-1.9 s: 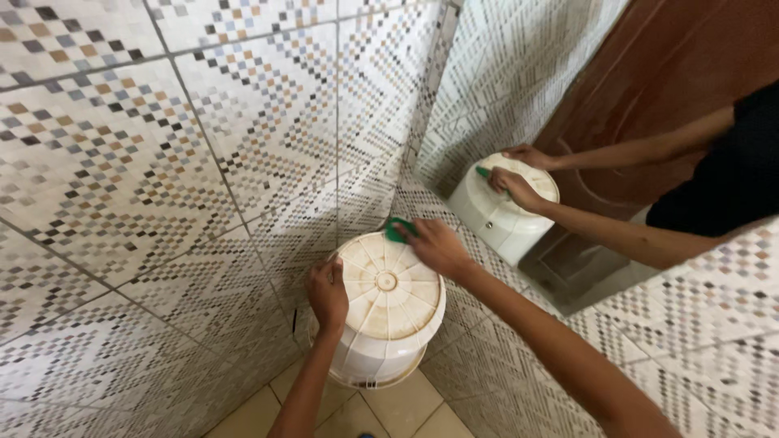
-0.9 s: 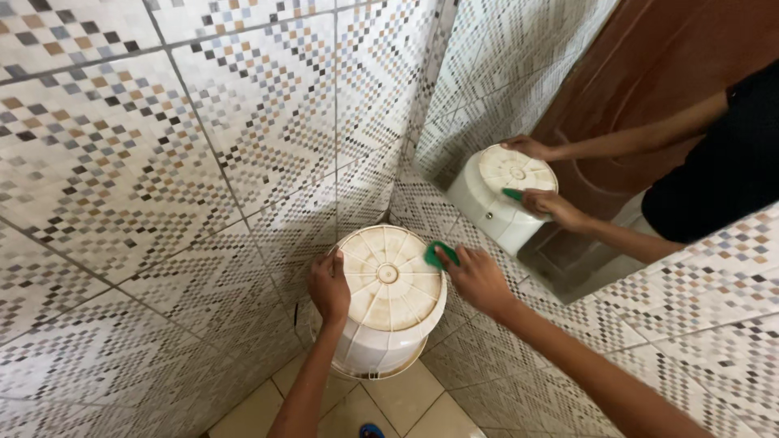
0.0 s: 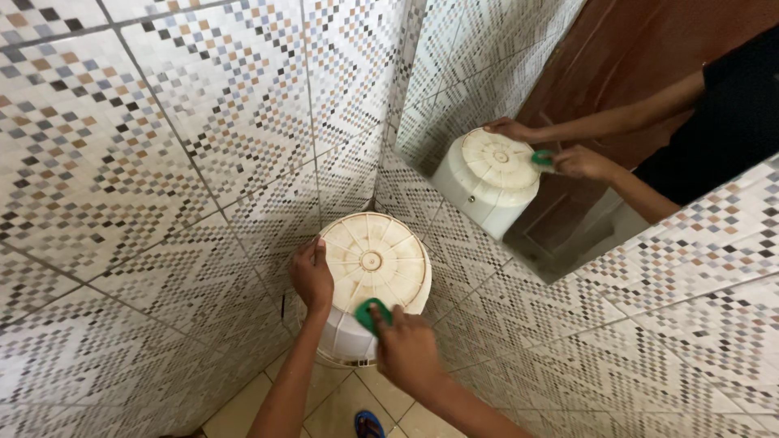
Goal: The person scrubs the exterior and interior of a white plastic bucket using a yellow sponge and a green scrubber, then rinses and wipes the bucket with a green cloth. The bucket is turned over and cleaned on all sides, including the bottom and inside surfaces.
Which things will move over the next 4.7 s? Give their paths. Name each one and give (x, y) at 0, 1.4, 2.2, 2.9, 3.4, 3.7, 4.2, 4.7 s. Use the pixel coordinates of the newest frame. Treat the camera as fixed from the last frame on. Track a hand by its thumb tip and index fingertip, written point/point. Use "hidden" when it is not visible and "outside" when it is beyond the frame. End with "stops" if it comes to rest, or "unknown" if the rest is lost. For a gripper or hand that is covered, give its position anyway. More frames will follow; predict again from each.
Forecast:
white plastic bucket: (366, 287) (370, 295) (365, 284) (370, 278) (325, 301) (318, 304) stops
green scrub brush: (374, 316) (331, 243) (432, 267) (423, 270) (390, 295) (393, 282) (398, 302) (398, 302)
green cloth: hidden hidden hidden hidden (364, 273) (364, 273) (363, 275) (376, 288)
left hand: (321, 243)/(320, 241) (306, 244)/(314, 242) (305, 264)/(302, 259) (311, 257)/(308, 255) (260, 282)/(257, 277) (250, 289)/(248, 285) stops
right hand: (385, 343)/(375, 309) (349, 259)/(337, 232) (425, 275)/(432, 273) (410, 283)/(406, 288) (386, 292)/(380, 299) (383, 283)/(384, 290) (360, 281)/(361, 274) (382, 300)/(383, 295)

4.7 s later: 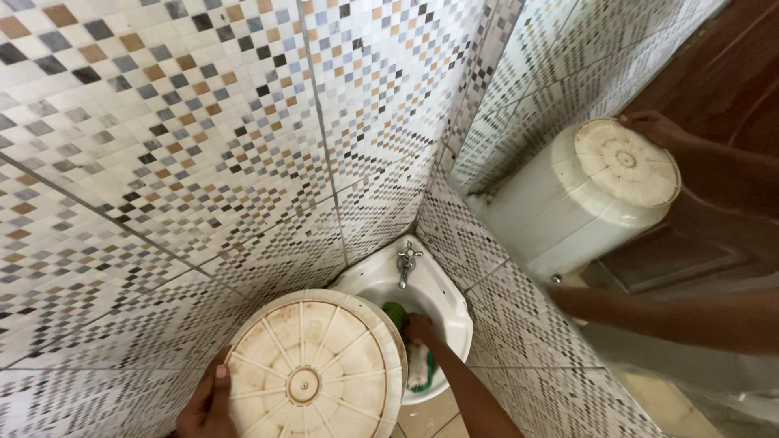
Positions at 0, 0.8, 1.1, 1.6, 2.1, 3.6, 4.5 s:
white plastic bucket: (313, 375) (350, 358) (353, 376) stops
green cloth: (394, 316) (466, 304) (297, 376) (304, 306) (435, 358) (336, 317) (381, 319)
left hand: (220, 350)/(222, 337) (279, 324)/(280, 310) (235, 342)/(286, 303) (299, 323)/(298, 307) (294, 324)/(298, 307) (303, 325)/(296, 302) (301, 324)/(296, 301)
right hand: (399, 331)/(402, 323) (493, 314)/(503, 296) (325, 405)/(304, 365) (331, 307)/(327, 279) (430, 366)/(442, 336) (316, 299)/(325, 288) (361, 282)/(370, 274)

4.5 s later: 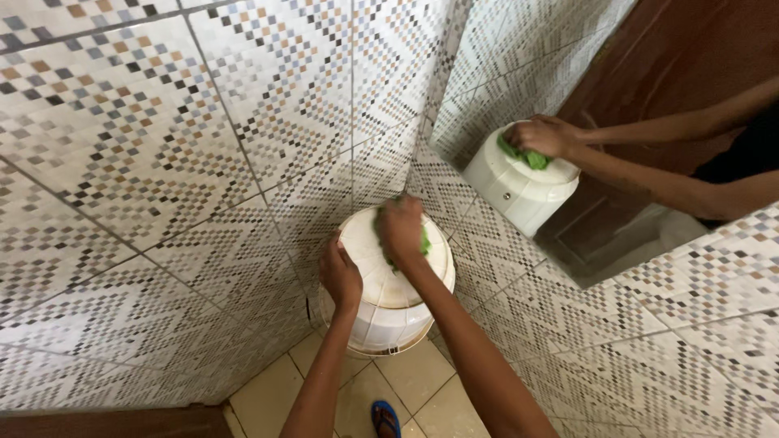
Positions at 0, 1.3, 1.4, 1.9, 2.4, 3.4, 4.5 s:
green cloth: (399, 236) (438, 300) (446, 279) (436, 286) (393, 276) (412, 285) (385, 248)
left hand: (341, 247)/(337, 232) (343, 248)/(341, 233) (343, 248)/(340, 233) (343, 244)/(342, 231) (329, 234)/(346, 227) (350, 240)/(349, 227) (333, 229)/(339, 229)
right hand: (382, 215)/(388, 210) (438, 281)/(442, 281) (445, 256)/(447, 254) (411, 290)/(413, 284) (364, 289)/(354, 275) (404, 311)/(391, 300) (357, 224)/(358, 214)

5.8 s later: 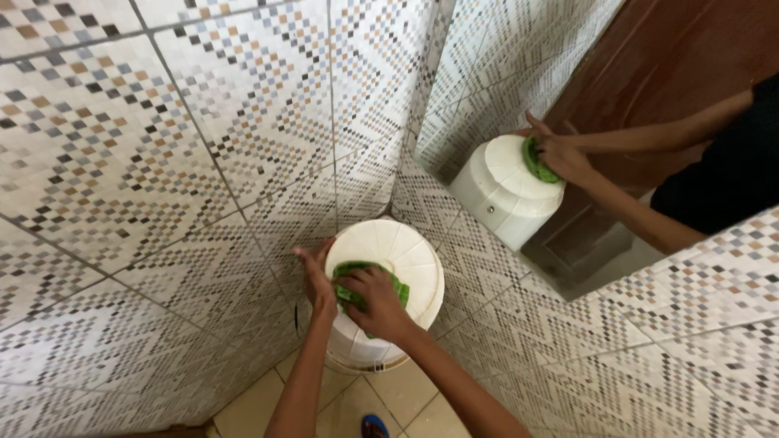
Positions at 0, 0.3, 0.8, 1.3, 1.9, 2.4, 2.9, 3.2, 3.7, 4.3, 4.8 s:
white plastic bucket: (381, 294) (384, 297) (382, 298) (375, 299) (380, 306) (366, 314) (362, 308) (354, 306) (373, 312) (384, 313) (375, 312)
green cloth: (368, 286) (373, 252) (414, 303) (403, 286) (426, 287) (454, 292) (421, 312) (394, 278) (387, 238) (422, 295) (415, 231)
left hand: (289, 253)/(327, 239) (326, 241)/(334, 241) (339, 246)/(339, 245) (290, 292)/(281, 291) (309, 342)/(317, 345) (283, 334)/(294, 345) (276, 331)/(291, 356) (274, 334)/(290, 357) (283, 332)/(301, 362) (294, 325)/(306, 355) (294, 349)/(310, 373)
right hand: (349, 310)/(339, 285) (363, 264)/(357, 238) (413, 322)/(407, 299) (388, 295)/(384, 271) (419, 287)/(420, 267) (456, 285)/(455, 272) (421, 334)/(410, 300) (403, 272)/(394, 247) (383, 215)/(383, 205) (419, 286)/(426, 261) (413, 213)/(420, 211)

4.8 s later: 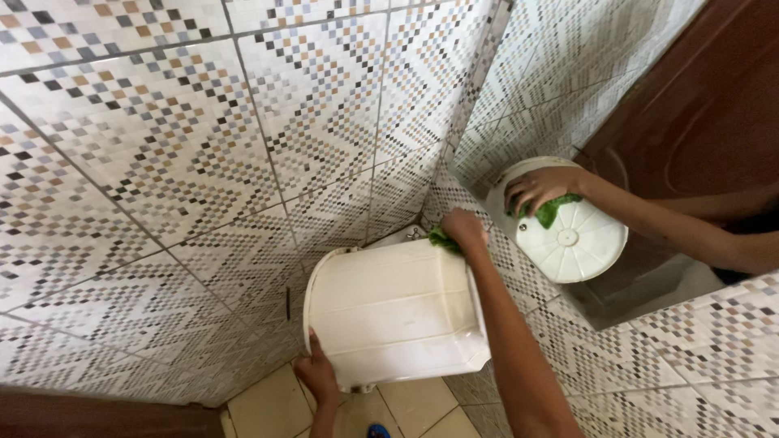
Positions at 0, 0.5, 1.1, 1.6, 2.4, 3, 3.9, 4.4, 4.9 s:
white plastic bucket: (394, 311) (399, 326) (377, 312) (382, 317) (352, 313) (373, 309) (398, 284) (410, 276) (416, 274)
green cloth: (444, 238) (455, 258) (442, 296) (446, 303) (437, 314) (455, 274) hidden hidden hidden
left hand: (312, 334)/(323, 360) (322, 319)/(338, 336) (303, 295)/(306, 299) (315, 321)/(320, 335) (325, 342)/(319, 331) (401, 303)/(395, 292) (445, 252)/(435, 244) (454, 251)/(439, 241) (457, 253)/(440, 243)
right hand: (444, 220)/(452, 219) (452, 242)/(461, 225) (449, 283)/(456, 267) (455, 286)/(461, 274) (438, 296)/(433, 300) (468, 258)/(462, 259) (410, 244)/(415, 241) stops

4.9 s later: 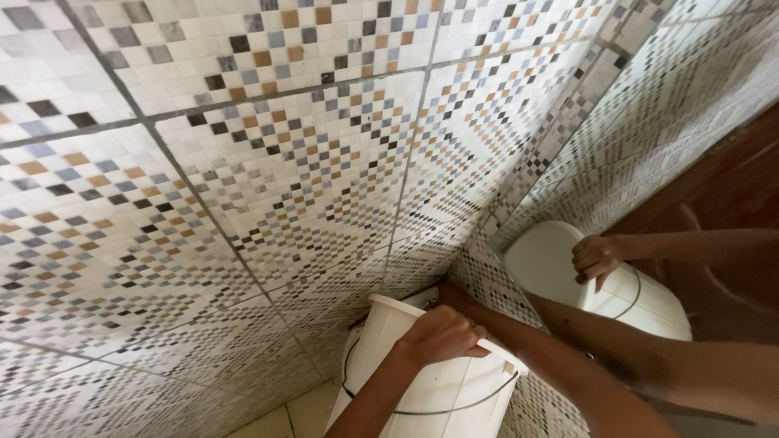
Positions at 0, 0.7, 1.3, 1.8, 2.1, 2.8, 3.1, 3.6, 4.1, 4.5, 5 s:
white plastic bucket: (428, 377) (427, 372) (429, 371) (430, 376) (425, 391) (430, 389) (433, 388) (431, 387) (428, 386) (425, 390) (411, 398)
left hand: (483, 357)/(462, 337) (485, 352)/(463, 334) (485, 352)/(464, 334) (487, 354)/(468, 334) (486, 350)/(467, 330) (490, 351)/(469, 334) (490, 353)/(470, 334) (488, 353)/(465, 333) (489, 356)/(468, 336) (477, 359)/(454, 341) (462, 421)/(444, 394)
right hand: (421, 300)/(424, 294) (422, 300)/(422, 293) (420, 301)/(419, 294) (420, 297)/(416, 290) (427, 303)/(423, 296) (427, 305)/(420, 296) (420, 294)/(422, 284) (424, 297)/(428, 289) (422, 301)/(428, 296) (427, 305)/(434, 303) (426, 311)/(436, 310)

